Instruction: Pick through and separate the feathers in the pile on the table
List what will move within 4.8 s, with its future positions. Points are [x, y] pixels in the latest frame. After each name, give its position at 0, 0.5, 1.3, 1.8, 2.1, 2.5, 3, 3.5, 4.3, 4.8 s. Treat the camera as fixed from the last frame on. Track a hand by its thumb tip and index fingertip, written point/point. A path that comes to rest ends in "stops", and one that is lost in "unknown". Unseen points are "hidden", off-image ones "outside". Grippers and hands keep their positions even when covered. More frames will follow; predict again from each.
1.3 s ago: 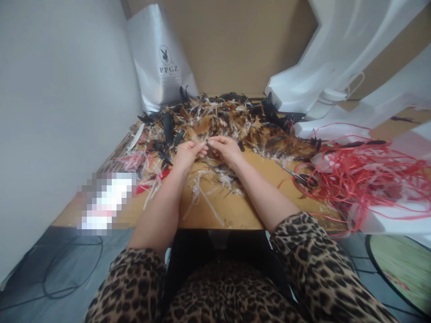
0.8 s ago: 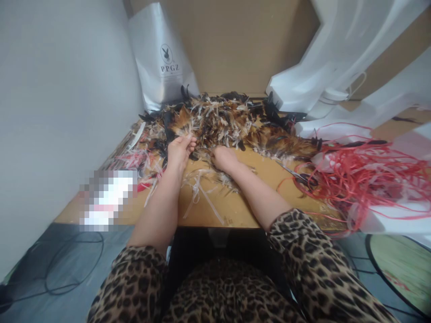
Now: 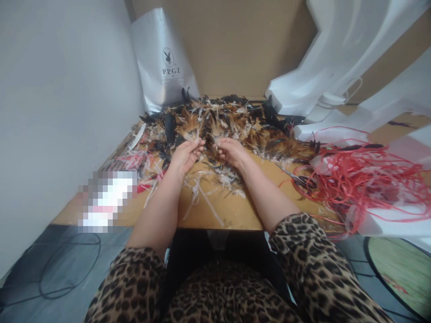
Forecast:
bunch of brown feathers: [191, 129] [200, 138] [201, 139] [203, 142] [203, 142] [197, 137] [206, 137] [206, 139] [189, 129] [196, 135]
left hand: [199, 141]/[199, 142] [208, 148]/[209, 147] [208, 148]/[209, 147] [211, 151]/[211, 153] [213, 150]/[211, 153] [208, 146]/[207, 150] [212, 148]/[212, 151] [215, 151]/[213, 156] [200, 140]/[199, 143] [206, 145]/[206, 146]
right hand: [216, 144]/[218, 143] [215, 143]/[219, 144] [212, 143]/[217, 147] [212, 145]/[218, 148] [212, 142]/[216, 147] [209, 153]/[213, 155] [213, 145]/[215, 148] [214, 147]/[214, 149] [216, 154]/[215, 155] [215, 145]/[216, 146]

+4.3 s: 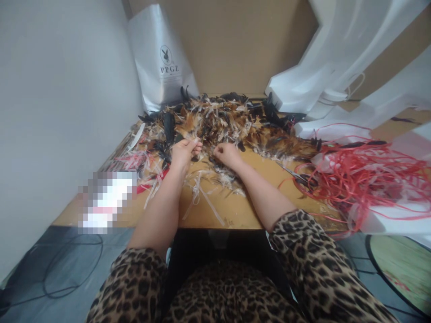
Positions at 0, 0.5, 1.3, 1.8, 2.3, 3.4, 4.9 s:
bunch of brown feathers: [189, 128] [195, 134] [198, 137] [198, 137] [197, 133] [204, 143] [194, 134]
brown feather: hidden [213, 151] [211, 148] [213, 142] [221, 139] [212, 139] hidden
left hand: [199, 140]/[199, 142] [205, 145]/[205, 145] [208, 147]/[206, 147] [207, 146]/[207, 147] [206, 147]/[207, 147] [213, 151]/[212, 153] [205, 143]/[204, 144]
right hand: [216, 153]/[215, 155] [214, 144]/[216, 145] [216, 146]/[215, 145] [217, 143]/[222, 143] [228, 135]/[231, 137] [213, 141]/[217, 143] [206, 155]/[209, 156]

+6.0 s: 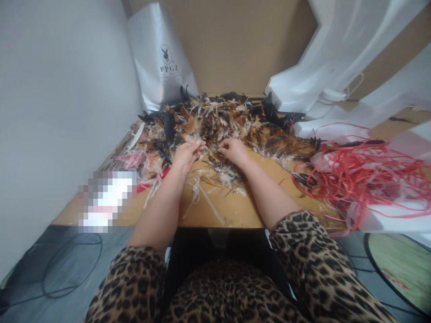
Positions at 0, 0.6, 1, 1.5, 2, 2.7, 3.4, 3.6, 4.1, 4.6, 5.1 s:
bunch of brown feathers: [193, 131] [192, 132] [197, 137] [198, 138] [201, 141] [203, 141] [196, 133] [194, 132] [195, 132] stops
brown feather: hidden [215, 151] [214, 146] [214, 142] [213, 139] hidden hidden hidden hidden hidden hidden
left hand: [203, 142]/[202, 144] [202, 141]/[201, 143] [207, 147]/[208, 148] [207, 148]/[208, 147] [210, 149]/[212, 149] [213, 149]/[212, 151] [205, 143]/[204, 147] [205, 142]/[204, 146] [205, 143]/[202, 146] [206, 144]/[205, 146] [204, 145]/[205, 144]
right hand: [220, 150]/[220, 150] [218, 152]/[218, 154] [223, 145]/[224, 147] [222, 143]/[219, 144] [215, 144]/[217, 146] [212, 142]/[215, 145] [226, 143]/[226, 145] [224, 149]/[223, 148] [220, 148]/[220, 149] [217, 142]/[217, 143] [215, 144]/[211, 143]

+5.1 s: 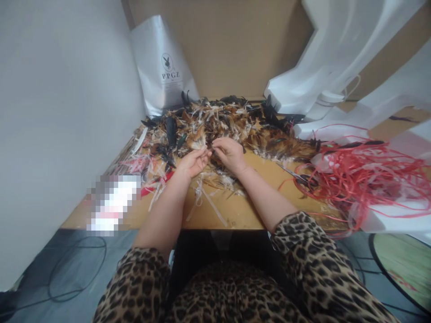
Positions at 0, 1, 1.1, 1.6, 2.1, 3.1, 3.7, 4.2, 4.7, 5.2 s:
bunch of brown feathers: [198, 140] [199, 135] [199, 135] [202, 138] [206, 138] [209, 143] [214, 141] [191, 131] [190, 131] [198, 137]
dark feather: hidden [210, 152] [212, 144] [213, 140] hidden hidden hidden hidden hidden hidden
left hand: [206, 149]/[207, 147] [209, 146]/[209, 150] [209, 147]/[209, 148] [212, 149]/[213, 151] [215, 151]/[214, 154] [212, 156]/[212, 159] [215, 157]/[215, 161] [202, 143]/[203, 146] [200, 144]/[201, 145] [208, 149]/[210, 150]
right hand: [216, 148]/[213, 147] [211, 149]/[214, 151] [215, 145]/[217, 147] [212, 144]/[214, 145] [213, 145]/[220, 151] [212, 152]/[217, 155] [213, 151]/[220, 155] [222, 152]/[222, 153] [222, 158]/[223, 160] [221, 143]/[222, 145]

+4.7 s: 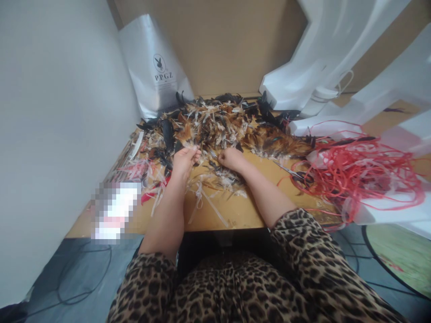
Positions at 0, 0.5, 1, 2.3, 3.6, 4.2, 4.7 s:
bunch of brown feathers: [187, 135] [195, 141] [201, 144] [201, 142] [195, 139] stops
left hand: [198, 148]/[198, 149] [206, 153]/[208, 153] [211, 156]/[211, 158] [210, 154]/[208, 157] [205, 150]/[206, 154] [202, 150]/[203, 151] [203, 149]/[204, 151]
right hand: [220, 160]/[221, 162] [218, 147]/[220, 148] [215, 148]/[217, 149] [211, 150]/[214, 151] [210, 150]/[207, 152] [206, 155]/[206, 154] [208, 157]/[205, 152]

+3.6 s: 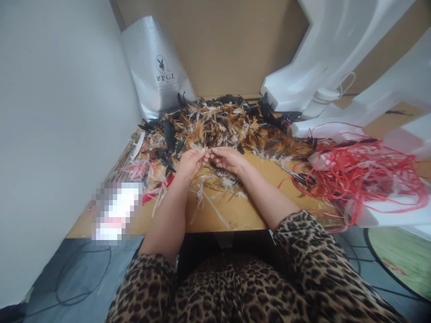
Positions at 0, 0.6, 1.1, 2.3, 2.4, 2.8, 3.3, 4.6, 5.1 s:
bunch of brown feathers: [197, 140] [196, 141] [195, 140] [193, 139] [196, 140] [204, 146] [202, 145] [190, 139] [192, 139]
left hand: [207, 151]/[208, 155] [204, 151]/[205, 152] [204, 150]/[205, 152] [203, 150]/[204, 151] [207, 152]/[208, 154] [214, 158]/[214, 161] [212, 156]/[211, 158] [200, 148]/[200, 150] [201, 149]/[201, 150]
right hand: [212, 151]/[209, 153] [208, 156]/[207, 154] [210, 158]/[207, 153] [218, 150]/[218, 157] [216, 151]/[216, 155] [212, 153]/[216, 155] [211, 151]/[214, 153] [220, 156]/[220, 156] [211, 160]/[212, 161]

